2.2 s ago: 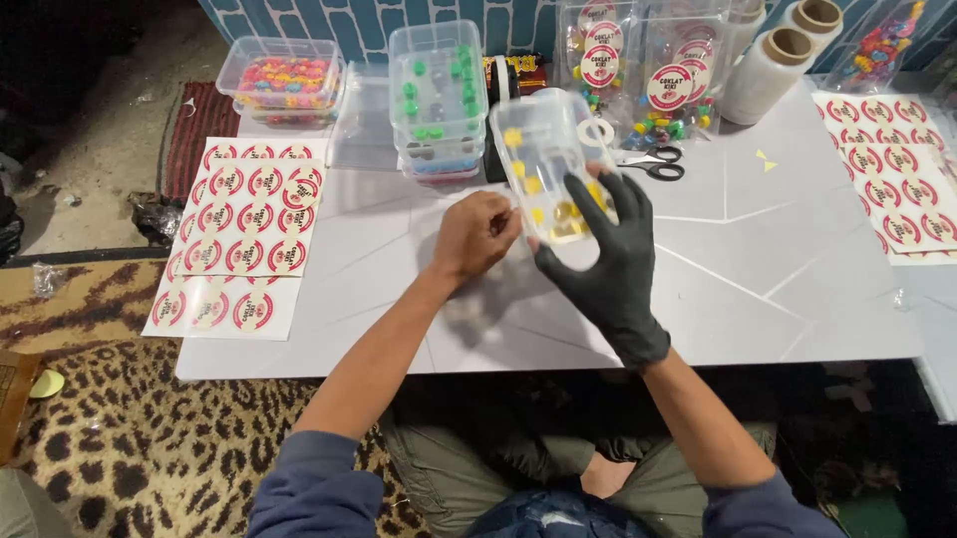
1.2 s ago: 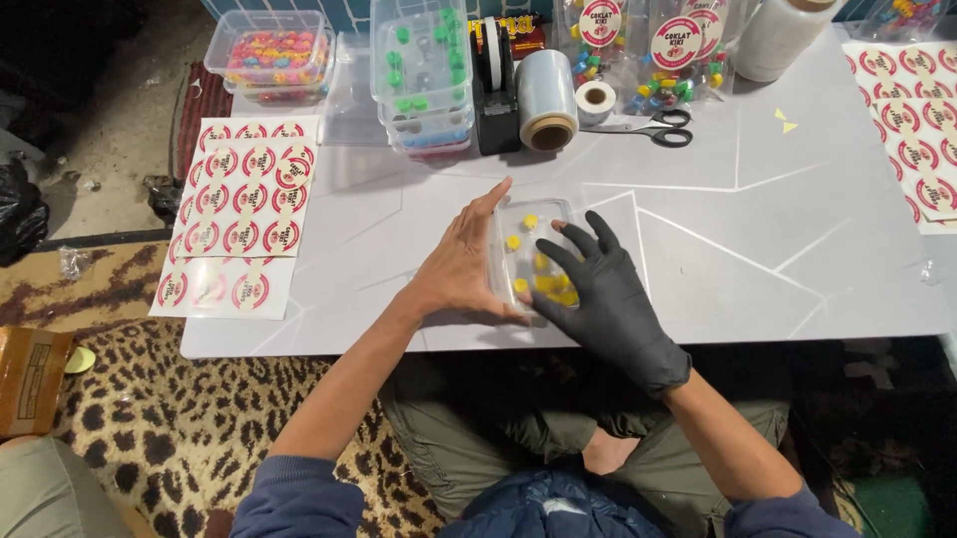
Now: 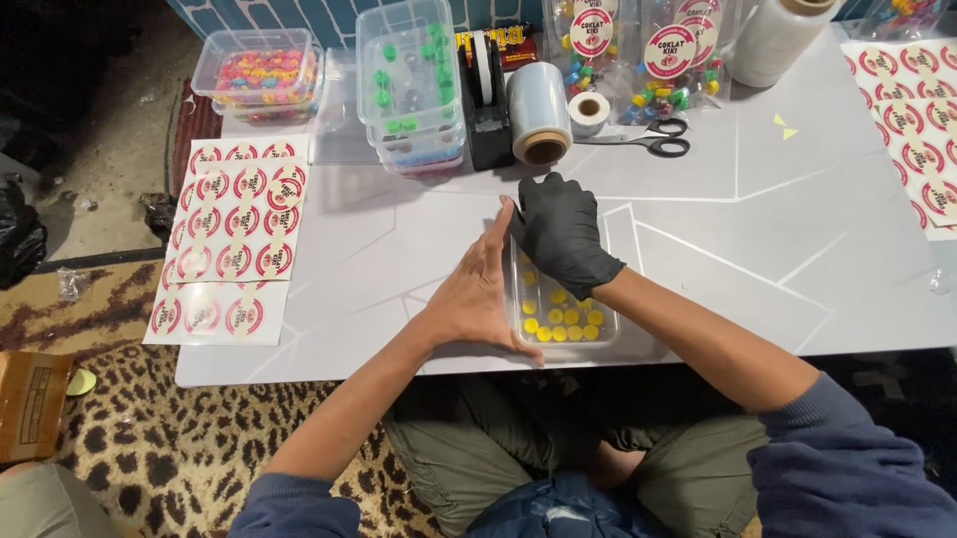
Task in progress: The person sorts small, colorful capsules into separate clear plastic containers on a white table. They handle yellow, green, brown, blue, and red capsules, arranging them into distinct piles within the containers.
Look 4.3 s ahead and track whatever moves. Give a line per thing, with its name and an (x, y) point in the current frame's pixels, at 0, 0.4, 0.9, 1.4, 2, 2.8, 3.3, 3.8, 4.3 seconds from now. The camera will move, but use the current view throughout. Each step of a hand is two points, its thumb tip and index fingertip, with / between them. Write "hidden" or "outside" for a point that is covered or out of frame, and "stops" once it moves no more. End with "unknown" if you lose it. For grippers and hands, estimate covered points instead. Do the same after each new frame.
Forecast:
clear plastic lid: (562, 281) (558, 279) (562, 278) (557, 274) (560, 271) (559, 271) (565, 255) (604, 235) (829, 138)
left hand: (546, 366)/(509, 199) (550, 358)/(516, 193) (546, 355)/(522, 193) (549, 350)/(497, 182) (551, 347)/(491, 183) (548, 328)/(530, 188) (538, 329)/(514, 179) (552, 333)/(521, 181) (546, 344)/(535, 192)
right hand: (511, 207)/(531, 210) (497, 198)/(514, 200) (512, 188)/(537, 203) (486, 207)/(505, 214) (496, 196)/(519, 215) (481, 335)/(528, 318) (542, 307)/(554, 218) (635, 250)/(627, 231) (761, 104)/(789, 121)

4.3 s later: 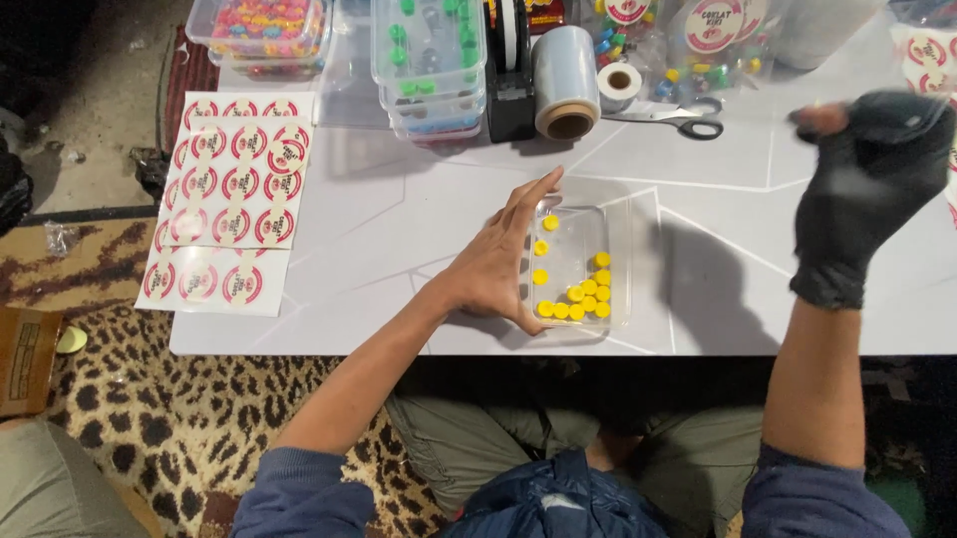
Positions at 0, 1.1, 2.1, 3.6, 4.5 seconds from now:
clear container of yellow capsules: (573, 269) (560, 248) stops
black tape dispenser: (510, 75) (501, 70) (503, 72) hidden (692, 179)
left hand: (559, 334)/(558, 173) (543, 320)/(533, 180) (545, 320)/(539, 189) (544, 325)/(542, 194) (548, 314)/(540, 189)
right hand: (813, 89)/(843, 110) (473, 126)/(483, 16) (491, 133)/outside unknown

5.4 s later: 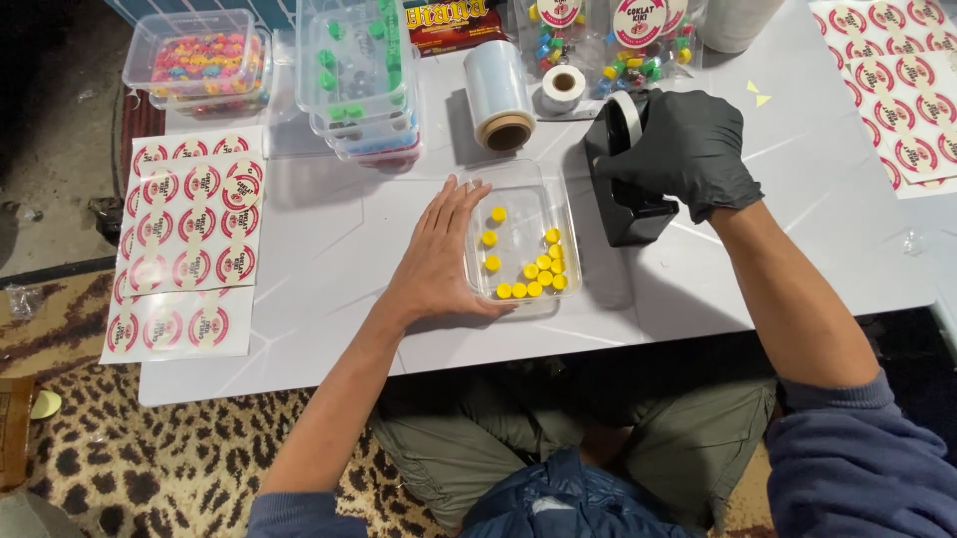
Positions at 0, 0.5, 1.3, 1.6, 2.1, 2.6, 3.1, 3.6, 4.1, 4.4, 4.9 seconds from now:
black tape dispenser: (630, 172) (632, 154) (632, 154) (632, 154) (632, 154) (632, 154) (627, 152) (605, 146) stops
short roll of clear plastic film: (498, 96) (491, 82) (784, 60) (757, 75) (756, 87) stops
black-handled scissors: (568, 120) (568, 120) (568, 120) (568, 120) (670, 101) (677, 144) (725, 205) stops
small white label roll: (562, 88) (562, 88) (562, 88) (562, 88) (562, 88) (562, 88) (562, 88) (562, 88) (578, 62) (622, 5) (691, 9)
right hand: (599, 157)/(648, 140) (467, 107)/(526, 23) (758, 89)/(783, 57) (723, 114)/(775, 77) (644, 131)/(629, 103) (663, 163)/(697, 156) (587, 225)/(667, 149) (651, 41)/(635, 40) (610, 67)/(579, 58) (613, 17)/(628, 19) (692, 20)/(736, 27)

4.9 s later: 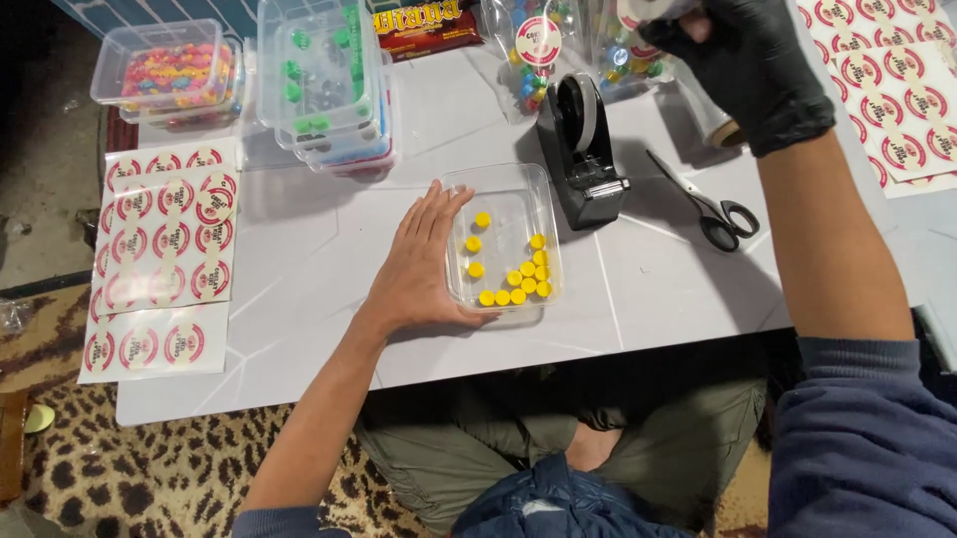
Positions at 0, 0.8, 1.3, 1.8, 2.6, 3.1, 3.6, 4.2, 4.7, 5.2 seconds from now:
clear container of yellow capsules: (502, 244) (503, 242) (508, 231) (492, 234) (476, 162) (457, 137) (458, 147) stops
black tape dispenser: (580, 151) (580, 151) (569, 130) (546, 85) (549, 98) stops
small white label roll: (658, 9) (779, 61) stops
clear container of green capsules: (318, 66) (318, 66) (318, 66) (318, 66) (318, 66) (318, 66) (317, 74) (485, 296) (510, 301) (515, 310)
clear plastic lid: (317, 58) (317, 58) (317, 58) (317, 58) (317, 58) (317, 58) (315, 70) (484, 294) (509, 299) (514, 308)
left hand: (501, 316)/(471, 195) (501, 317)/(471, 195) (500, 304)/(473, 197) (503, 297)/(460, 182) (477, 223)/(437, 120) (453, 204)/(429, 122) (430, 202)/(404, 194) (498, 395)/(420, 229) (508, 386)/(434, 220) (506, 394)/(453, 223)
right hand: (665, 17)/(710, 23) (617, 62)/(631, 42) (550, 189)/(581, 107) (529, 121)/(565, 58) (520, 204)/(493, 166) (428, 159)/(415, 114) (389, 100)/(357, 82) (543, 358)/(533, 332) (435, 235)/(448, 221) (459, 211)/(485, 221)

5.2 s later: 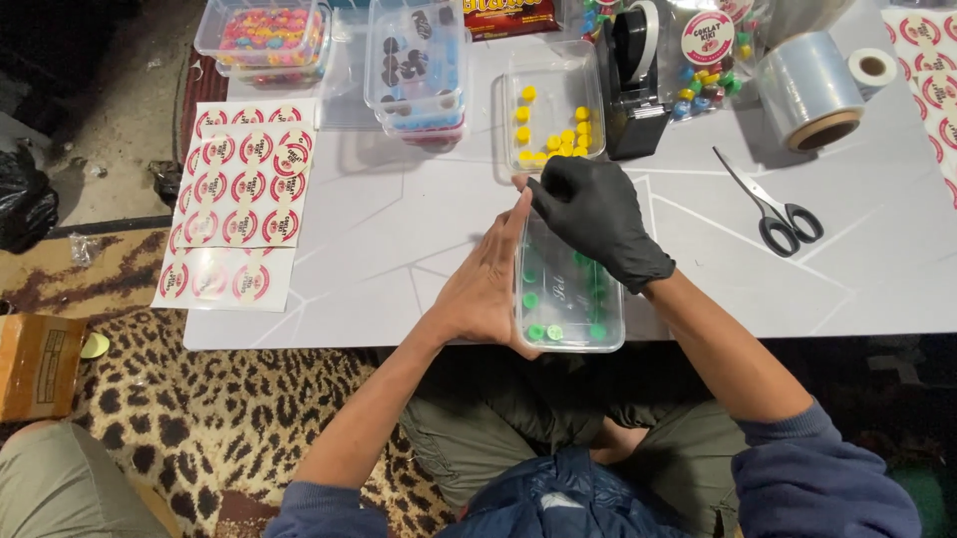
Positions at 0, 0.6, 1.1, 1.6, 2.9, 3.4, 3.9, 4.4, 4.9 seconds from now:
clear container of green capsules: (568, 284) (569, 285) (571, 273) (569, 270) (569, 266) (561, 273) (508, 259) (487, 258) (467, 245)
clear plastic lid: (568, 281) (569, 281) (572, 266) (570, 252) (582, 240) (546, 255) (656, 218) hidden hidden
left hand: (553, 360)/(525, 189) (547, 362)/(545, 196) (555, 350)/(535, 189) (551, 350)/(533, 193) (558, 343)/(557, 195) (563, 337)/(554, 194) (519, 328)/(484, 196) (507, 322)/(436, 194) (492, 315)/(419, 182)
right hand: (526, 183)/(549, 195) (560, 196)/(592, 212) (546, 199)/(579, 212) (583, 200)/(598, 204) (609, 266)/(612, 258) (592, 263)/(597, 248) (696, 233)/(704, 227) (593, 257)/(587, 235) (503, 331)/(510, 253)

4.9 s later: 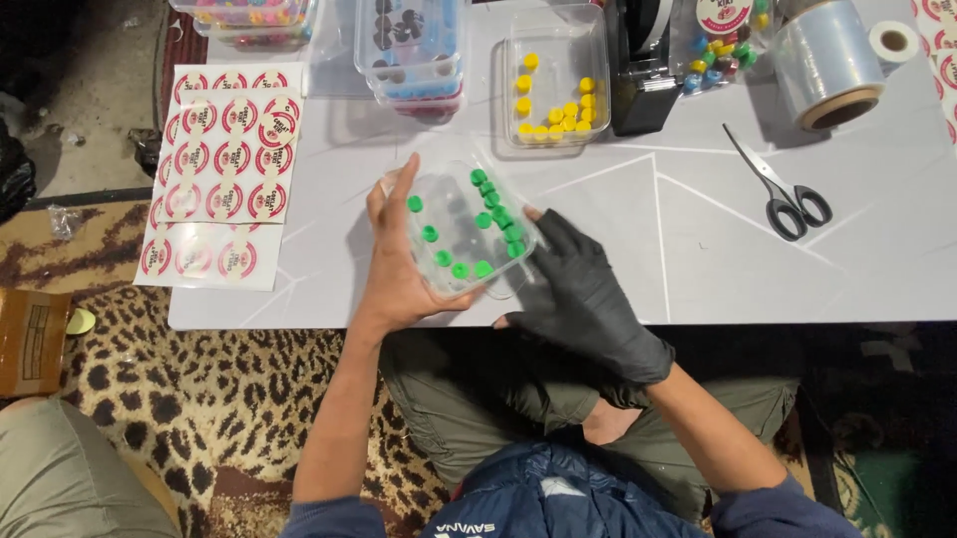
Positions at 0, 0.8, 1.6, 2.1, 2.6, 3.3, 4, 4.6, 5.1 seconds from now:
clear container of green capsules: (465, 224) (435, 223) (381, 191) stops
clear container of brown capsules: (410, 34) (410, 34) (389, 50) (524, 258) (573, 273) (594, 278) (591, 279) (585, 249) (580, 252)
left hand: (491, 298)/(416, 156) (457, 296)/(389, 162) (387, 253)/(338, 139) (576, 343)/(450, 244) (563, 359)/(481, 200) (569, 356)/(528, 176) (558, 317)/(547, 188) (558, 291)/(556, 191) (558, 349)/(570, 226)
right hand: (501, 314)/(510, 233) (519, 235)/(528, 205) (446, 73)/(443, 58) (578, 343)/(571, 317) (486, 189)/(509, 195) (511, 166)/(531, 185) (481, 282)/(533, 284) (476, 312)/(517, 313) (494, 264)/(546, 271)

